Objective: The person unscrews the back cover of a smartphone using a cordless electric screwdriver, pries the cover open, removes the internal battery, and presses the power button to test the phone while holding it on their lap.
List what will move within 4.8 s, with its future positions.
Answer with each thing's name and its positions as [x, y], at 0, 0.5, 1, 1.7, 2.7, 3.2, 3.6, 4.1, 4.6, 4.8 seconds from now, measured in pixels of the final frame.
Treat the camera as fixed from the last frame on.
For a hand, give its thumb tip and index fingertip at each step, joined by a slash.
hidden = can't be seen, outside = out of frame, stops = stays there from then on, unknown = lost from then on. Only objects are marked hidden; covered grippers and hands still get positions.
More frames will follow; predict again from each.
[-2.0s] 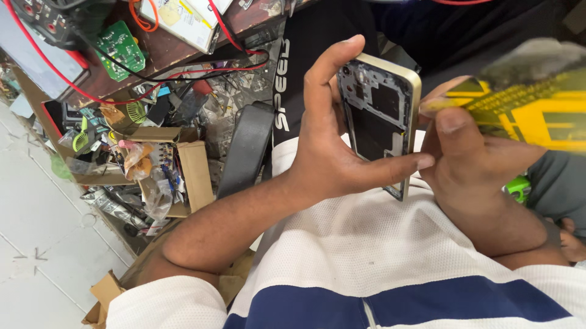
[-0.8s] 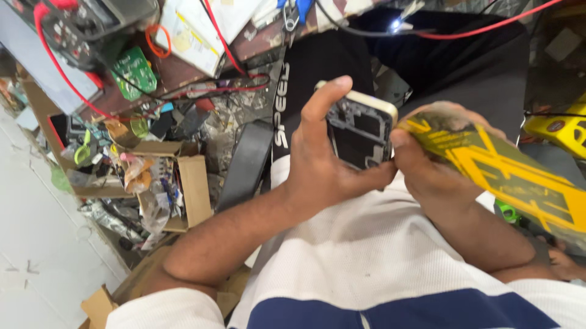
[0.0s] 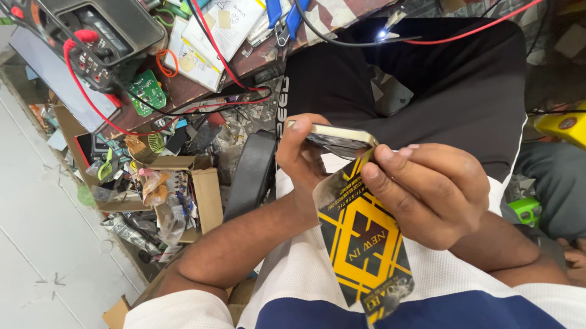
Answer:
smartphone with back cover off: [337, 142] [348, 126] [348, 135] [360, 96] [372, 94] [361, 95] [370, 91] [395, 69] [392, 73] [398, 67]
yellow printed plastic sheet: [363, 242] [564, 20] hidden hidden hidden hidden hidden hidden hidden hidden
left hand: [368, 160]/[300, 130] [371, 143]/[320, 67] [323, 121]/[354, 82] [308, 84]/[312, 80] [323, 78]/[319, 66] [308, 73]/[311, 64] [321, 73]/[319, 66] outside outside outside
right hand: [370, 159]/[369, 155] [467, 32]/outside unknown

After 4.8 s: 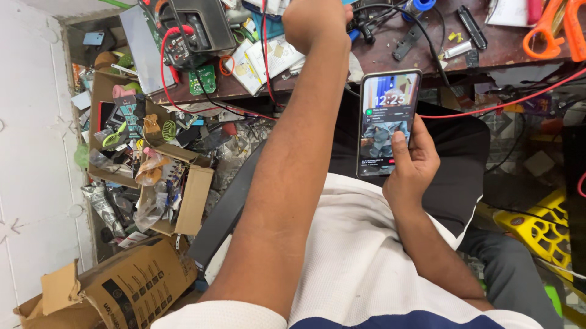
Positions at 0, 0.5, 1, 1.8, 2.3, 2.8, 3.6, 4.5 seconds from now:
smartphone with back cover off: [387, 123] [382, 125] [386, 125] [349, 136] [361, 155] [355, 156] [358, 194] [362, 198]
yellow printed plastic sheet: hidden hidden hidden hidden hidden hidden [482, 180] [467, 176]
right hand: [396, 133]/[408, 110] [392, 134]/[403, 109] [396, 133]/[408, 109] outside unknown

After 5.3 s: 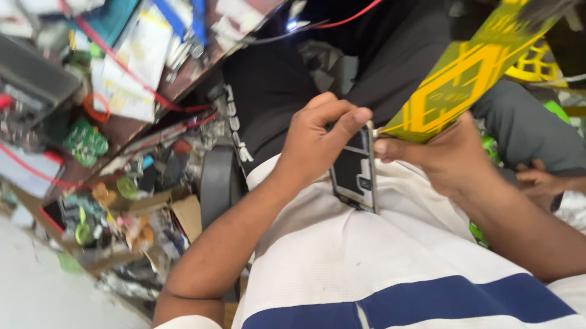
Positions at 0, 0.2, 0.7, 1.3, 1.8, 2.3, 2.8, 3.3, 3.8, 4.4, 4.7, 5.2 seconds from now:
smartphone with back cover off: [354, 166] [365, 172] [367, 215] [355, 265] [353, 260] [382, 244] [391, 246] [395, 238] [401, 229] [390, 239] [385, 228] [388, 245]
yellow printed plastic sheet: [462, 82] [468, 80] [435, 187] [442, 284] [421, 281] [496, 207] [475, 187] [485, 201] [487, 218] [463, 254] [457, 254] [484, 279]
left hand: [371, 115]/[367, 118] [381, 120]/[373, 123] [379, 160]/[355, 165] [365, 223]/[339, 228] [363, 222]/[337, 227] [376, 198]/[370, 197] [396, 266]/[404, 253] [413, 259]/[416, 248] [411, 254]/[428, 244] [396, 261]/[414, 262] [387, 252]/[402, 253] [399, 269]/[411, 262]
right hand: [382, 145]/[392, 113] [393, 143]/[401, 123] [374, 232]/[384, 214] [373, 280]/[381, 275] [375, 276]/[374, 272] [423, 237]/[439, 219] [424, 221]/[434, 217] [430, 226]/[437, 219] [426, 238]/[440, 222] [413, 274]/[426, 260] [405, 262]/[421, 251] [432, 266]/[436, 259]

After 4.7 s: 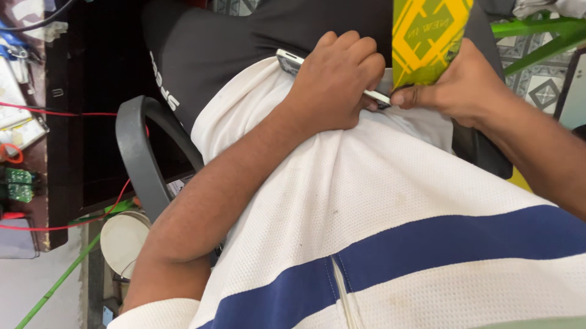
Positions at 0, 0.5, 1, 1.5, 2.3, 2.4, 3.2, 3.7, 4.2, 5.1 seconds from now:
smartphone with back cover off: [331, 82] [321, 79] [324, 81] [314, 85] [319, 83] [320, 82] [324, 80] [340, 70] [351, 69] [347, 78]
yellow printed plastic sheet: [428, 32] [474, 16] [477, 14] [446, 23] [471, 35] [468, 32] [463, 13] [455, 12] [464, 14] [430, 32]
left hand: [367, 107]/[367, 86] [369, 99]/[352, 69] [363, 88]/[380, 69] [348, 102]/[362, 88] [362, 96]/[370, 85] [361, 96]/[368, 84] [371, 95]/[370, 78] [392, 87]/[375, 54] [399, 87]/[389, 47] [392, 98]/[383, 71]
right hand: [395, 99]/[399, 73] [411, 68]/[413, 59] [408, 80]/[407, 67] [386, 92]/[393, 79] [392, 91]/[409, 73] [389, 92]/[407, 78] [399, 82]/[412, 68] [411, 55]/[413, 42] [435, 58]/[434, 46] [403, 77]/[413, 53]

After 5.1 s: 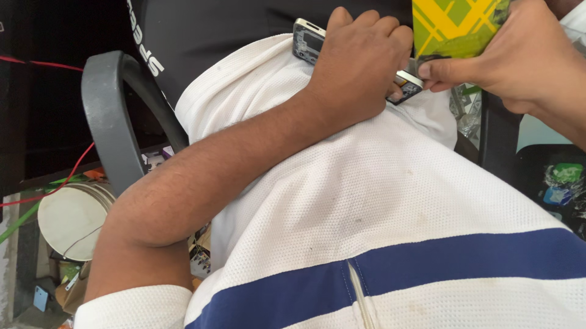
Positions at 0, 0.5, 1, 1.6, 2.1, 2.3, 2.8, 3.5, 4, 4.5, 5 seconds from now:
smartphone with back cover off: [357, 62] [363, 61] [365, 60] [369, 65] [375, 60] [371, 62] [374, 61] [377, 61] [410, 58] [414, 59] [419, 57]
yellow printed plastic sheet: [458, 26] [454, 4] [437, 1] [439, 13] [460, 10] [450, 11] [453, 14] outside [497, 3] [489, 14] [484, 8]
left hand: [399, 91]/[397, 60] [396, 99]/[379, 56] [399, 102]/[383, 64] [405, 108]/[390, 65] [412, 104]/[397, 61] [407, 104]/[392, 64] [411, 101]/[400, 62] [383, 73]/[345, 4] [416, 66]/outside [416, 66]/[411, 7] [417, 65]/[414, 3]
right hand: [422, 69]/[434, 46] [432, 72]/[435, 50] [425, 80]/[418, 47] [412, 77]/[407, 59] [432, 82]/[436, 59] [425, 85]/[422, 58] [422, 80]/[422, 58] [425, 67]/[428, 50] [446, 79]/[447, 63] [440, 70]/[442, 50] [445, 54]/[447, 37]

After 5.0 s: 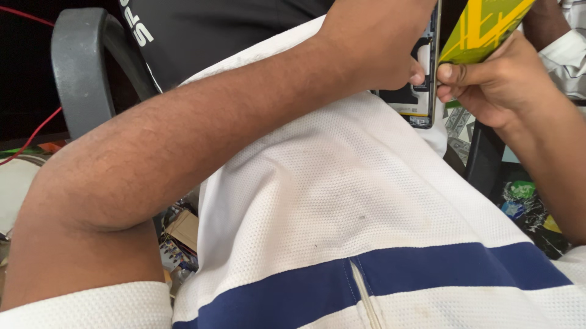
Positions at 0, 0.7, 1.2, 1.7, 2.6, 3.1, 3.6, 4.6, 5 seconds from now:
smartphone with back cover off: [418, 66] [423, 73] [431, 72] [443, 71] [433, 92] [427, 91] [415, 87] [432, 101] [448, 107]
yellow printed plastic sheet: [483, 27] [488, 19] [508, 5] outside [558, 40] [552, 30] [558, 48] [513, 26] [503, 34]
left hand: [415, 74]/[421, 12] [417, 83]/[445, 6] unknown
right hand: [442, 67]/[445, 50] [451, 44]/[454, 29] [467, 28]/[474, 13] [476, 69]/[501, 22] [470, 77]/[512, 37] [473, 74]/[494, 46] [455, 66]/[465, 65] [477, 60]/[480, 42] [471, 80]/[470, 69]

